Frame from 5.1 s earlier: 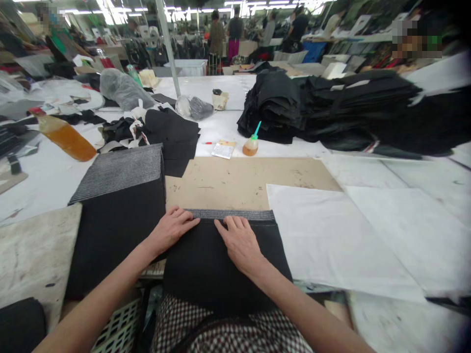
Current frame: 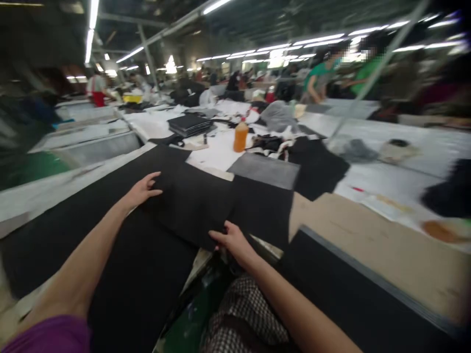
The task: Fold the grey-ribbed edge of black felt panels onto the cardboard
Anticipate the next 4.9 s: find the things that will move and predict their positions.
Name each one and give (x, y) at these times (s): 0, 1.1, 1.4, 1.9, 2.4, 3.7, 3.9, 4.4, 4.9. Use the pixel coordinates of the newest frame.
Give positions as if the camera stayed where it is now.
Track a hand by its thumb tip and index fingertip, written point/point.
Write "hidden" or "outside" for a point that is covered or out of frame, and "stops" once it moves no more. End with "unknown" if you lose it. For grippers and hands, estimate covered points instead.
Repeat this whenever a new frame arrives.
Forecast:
black felt panel with grey-ribbed edge: (193, 203) (150, 269) (152, 271) (150, 272) (147, 269) (196, 212) stops
black felt panel with grey-ribbed edge: (353, 299) (353, 299) (353, 299) (353, 299) (353, 299) (353, 299) outside outside outside
right hand: (208, 233)/(210, 228) (173, 258)/(184, 266) (172, 264)/(182, 272) (172, 267)/(182, 275) (172, 269)/(183, 277) (426, 318)/(415, 314) (466, 337)/(456, 319) (461, 333)/(456, 314) (458, 325)/(440, 307)

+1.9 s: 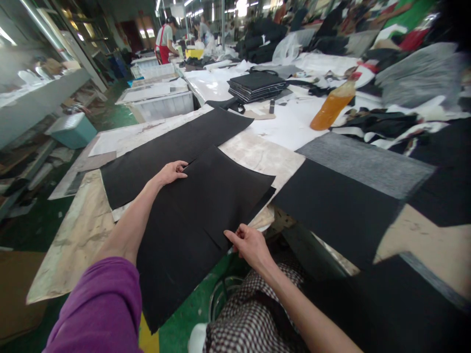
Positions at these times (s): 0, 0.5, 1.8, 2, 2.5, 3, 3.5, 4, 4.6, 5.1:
black felt panel with grey-ribbed edge: (199, 224) (197, 220) (276, 194) stops
black felt panel with grey-ribbed edge: (397, 312) (397, 312) (397, 312) hidden outside outside outside hidden hidden outside
right hand: (227, 230)/(236, 241) (227, 232)/(236, 243) outside outside outside outside outside outside unknown

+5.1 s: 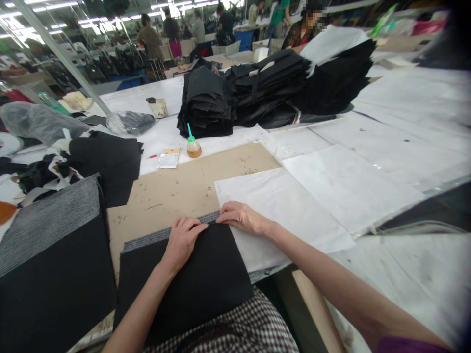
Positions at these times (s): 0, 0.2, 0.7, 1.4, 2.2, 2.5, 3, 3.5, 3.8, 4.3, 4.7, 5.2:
black felt panel with grey-ribbed edge: (185, 280) (185, 281) (182, 285) (181, 289) (172, 291) (168, 290) (167, 289) (167, 289) (168, 288) (171, 290) (178, 293) (179, 300)
left hand: (200, 229)/(207, 226) (200, 231)/(207, 227) (201, 235)/(207, 228) (169, 245)/(179, 238) (130, 259)/(143, 250) (128, 263)/(142, 251) (108, 265)/(120, 257) (104, 271)/(119, 261) (100, 271)/(112, 261) (96, 279)/(112, 266) (120, 277)/(128, 261) (126, 274)/(124, 271)
right hand: (222, 222)/(217, 224) (222, 223)/(218, 227) (237, 218)/(231, 221) (213, 241)/(197, 230) (183, 253)/(164, 242) (172, 254)/(160, 244) (150, 264)/(131, 253) (139, 265)/(127, 256) (128, 270)/(115, 260) (129, 273)/(113, 263) (146, 270)/(135, 259) (219, 243)/(210, 234)

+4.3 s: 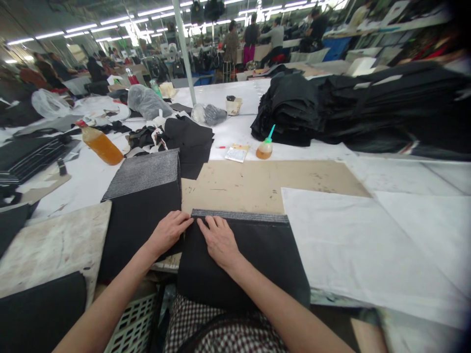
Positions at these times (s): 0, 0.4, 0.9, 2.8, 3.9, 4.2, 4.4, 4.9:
black felt panel with grey-ribbed edge: (241, 263) (244, 268) (248, 274) outside outside outside outside outside
left hand: (185, 225)/(194, 221) (199, 232)/(205, 223) (206, 232)/(203, 229) outside outside outside outside outside
right hand: (208, 233)/(199, 219) (224, 236)/(217, 223) (299, 244)/(288, 232) outside outside outside outside outside

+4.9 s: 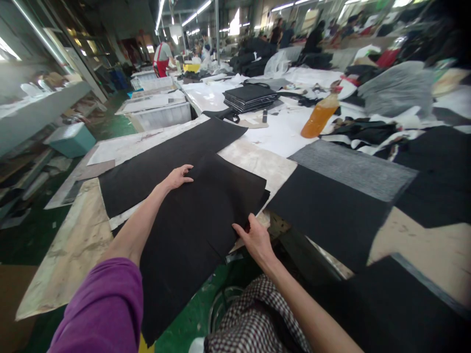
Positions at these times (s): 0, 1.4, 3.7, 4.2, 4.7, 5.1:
black felt panel with grey-ribbed edge: (199, 231) (203, 243) (193, 235) (200, 233) (267, 245) (267, 245)
black felt panel with grey-ribbed edge: (394, 312) (394, 312) (394, 312) (394, 312) (394, 312) outside
left hand: (193, 180)/(193, 167) (205, 186)/(204, 186) (173, 189)/(169, 187) (184, 191)/(180, 186) (372, 263)/(364, 255) outside

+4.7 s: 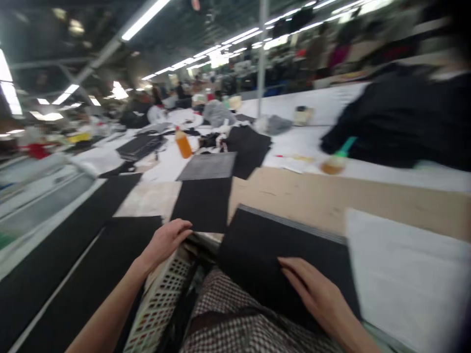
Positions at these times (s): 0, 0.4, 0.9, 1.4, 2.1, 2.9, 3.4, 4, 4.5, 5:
black felt panel with grey-ribbed edge: (283, 270) (298, 264) (298, 261) (298, 261) (300, 259) (300, 258) (298, 257) (296, 260) (292, 259) (282, 253)
left hand: (190, 232)/(192, 229) (315, 241)/(319, 239) (326, 241)/(325, 241) (309, 234)/(313, 218) (314, 228)/(319, 218) (331, 234)/(340, 238) (333, 235)/(343, 239) (300, 226)/(309, 226) (288, 223)/(300, 226) (261, 213)/(272, 215)

